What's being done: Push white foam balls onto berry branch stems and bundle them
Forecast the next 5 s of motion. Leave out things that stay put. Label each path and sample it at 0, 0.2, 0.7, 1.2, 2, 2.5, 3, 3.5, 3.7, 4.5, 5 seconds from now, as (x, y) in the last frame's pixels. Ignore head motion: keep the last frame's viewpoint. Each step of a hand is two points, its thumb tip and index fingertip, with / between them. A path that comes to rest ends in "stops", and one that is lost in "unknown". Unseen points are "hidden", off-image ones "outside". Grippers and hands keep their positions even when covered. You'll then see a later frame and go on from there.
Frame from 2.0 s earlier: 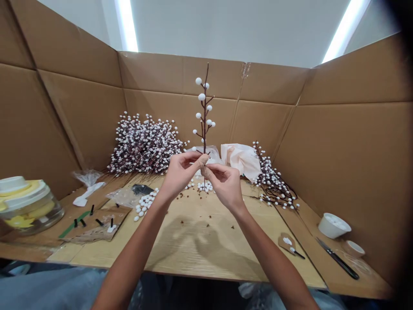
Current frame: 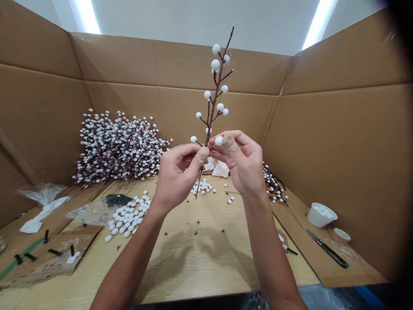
brown berry branch with white balls: (213, 108) (212, 108) (211, 111) (209, 109) (207, 108) (182, 100) (168, 109) (131, 121) (130, 122) (82, 129) (147, 126)
white foam ball: (219, 141) (216, 142) (212, 144) (209, 145) (207, 144) (195, 134) (181, 135) (150, 157) (150, 157) (101, 174) (151, 174)
left hand: (213, 150)/(211, 162) (215, 149)/(211, 163) (209, 151)/(208, 162) (206, 149)/(206, 161) (208, 147)/(206, 159) (193, 138)/(197, 146) (136, 119)/(161, 130) (137, 129)/(142, 134) (137, 128)/(144, 129) (89, 127)/(88, 143) (153, 139)/(159, 144)
right hand: (224, 135)/(219, 139) (222, 139)/(220, 141) (215, 142)/(214, 143) (212, 144)/(211, 144) (210, 143)/(209, 142) (191, 175)/(191, 175) (177, 183)/(180, 181) (155, 200)/(159, 199) (155, 199)/(157, 200) (134, 242)/(135, 236) (182, 161)/(174, 157)

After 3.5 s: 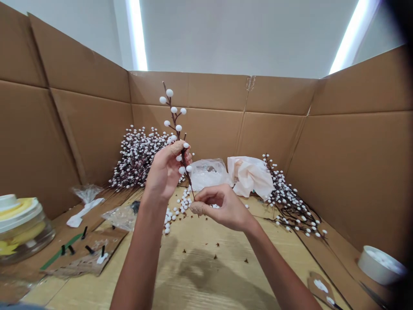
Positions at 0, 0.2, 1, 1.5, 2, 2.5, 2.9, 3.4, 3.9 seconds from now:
brown berry branch with white balls: (179, 138) (178, 138) (150, 143) (193, 143) (236, 164) (239, 165) (240, 168) (237, 167) (236, 165)
white foam ball: (189, 169) (189, 168) (155, 180) (191, 185) hidden hidden hidden hidden hidden
white foam ball: hidden hidden hidden (210, 177) (256, 160) (254, 166) (249, 169) (244, 170) (244, 169)
left hand: (185, 145)/(187, 149) (184, 144)/(188, 144) (154, 142)/(151, 154) (196, 154)/(201, 158) (243, 173)/(241, 180) (247, 175)/(243, 180) (246, 178)/(240, 184) (243, 176)/(238, 180) (243, 177)/(240, 180)
right hand: (189, 210)/(191, 209) (189, 209)/(189, 210) (157, 250)/(158, 245) (213, 174)/(205, 170) (260, 161)/(256, 157) (258, 167)/(253, 162) (255, 169)/(246, 164) (247, 169)/(243, 165) (248, 169)/(245, 165)

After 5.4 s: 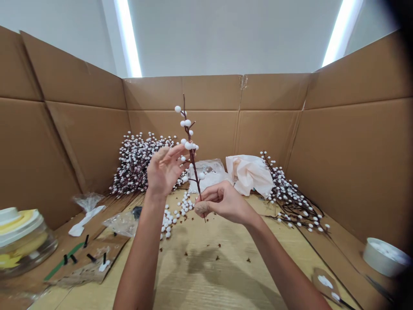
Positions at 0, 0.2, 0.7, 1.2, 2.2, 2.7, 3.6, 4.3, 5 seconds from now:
brown berry branch with white balls: (192, 155) (183, 161) (172, 164) (172, 171) (193, 186) (222, 192) (219, 187) (223, 187) (211, 195)
white foam ball: hidden hidden hidden hidden (211, 182) (242, 161) (233, 164) (235, 164) (219, 174)
left hand: (168, 146)/(188, 146) (166, 146)/(172, 142) (174, 148)/(172, 147) (175, 150)/(175, 153) (205, 163)/(202, 164) (236, 172)/(231, 171) (234, 173)/(232, 172) (238, 175)/(234, 170) (219, 160)/(216, 161)
right hand: (193, 209)/(196, 210) (189, 213)/(193, 216) (188, 213)/(186, 218) (175, 226)/(176, 226) (201, 185)/(201, 183) (245, 161)/(236, 158) (234, 163)/(227, 159) (237, 167)/(235, 160) (220, 177)/(219, 171)

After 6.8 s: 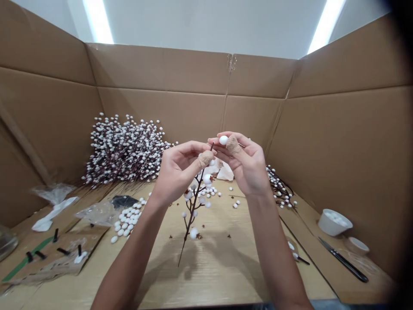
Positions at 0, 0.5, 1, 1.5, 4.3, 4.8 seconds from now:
white foam ball: (223, 140) (222, 145) (214, 151) (211, 147) hidden hidden
left hand: (218, 157)/(214, 154) (222, 160)/(218, 161) (218, 161)/(215, 164) (210, 157)/(210, 158) (158, 125)/(150, 128) unknown
right hand: (229, 138)/(221, 137) (226, 144)/(219, 143) (217, 152)/(212, 148) (228, 145)/(210, 139) unknown

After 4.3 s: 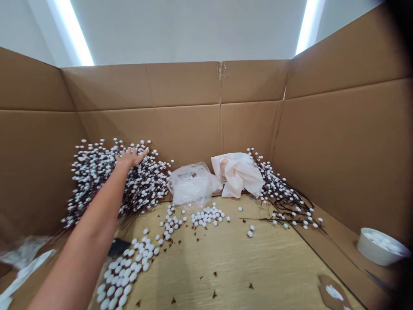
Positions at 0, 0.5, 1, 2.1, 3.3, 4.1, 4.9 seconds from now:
brown berry branch with white balls: hidden hidden hidden (282, 122) (237, 219) (225, 216) (228, 216)

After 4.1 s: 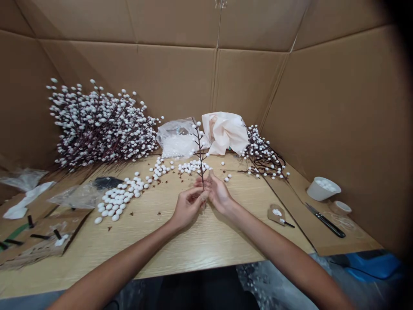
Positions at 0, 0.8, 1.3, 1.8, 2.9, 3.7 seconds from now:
brown berry branch with white balls: (201, 159) (204, 159) (205, 158) (204, 158) (200, 153) (201, 150)
right hand: (210, 168)/(201, 179) (198, 183)/(195, 185) (197, 186)/(191, 188) (197, 185)/(191, 189) (230, 154)/(226, 159) (211, 173)/(210, 173)

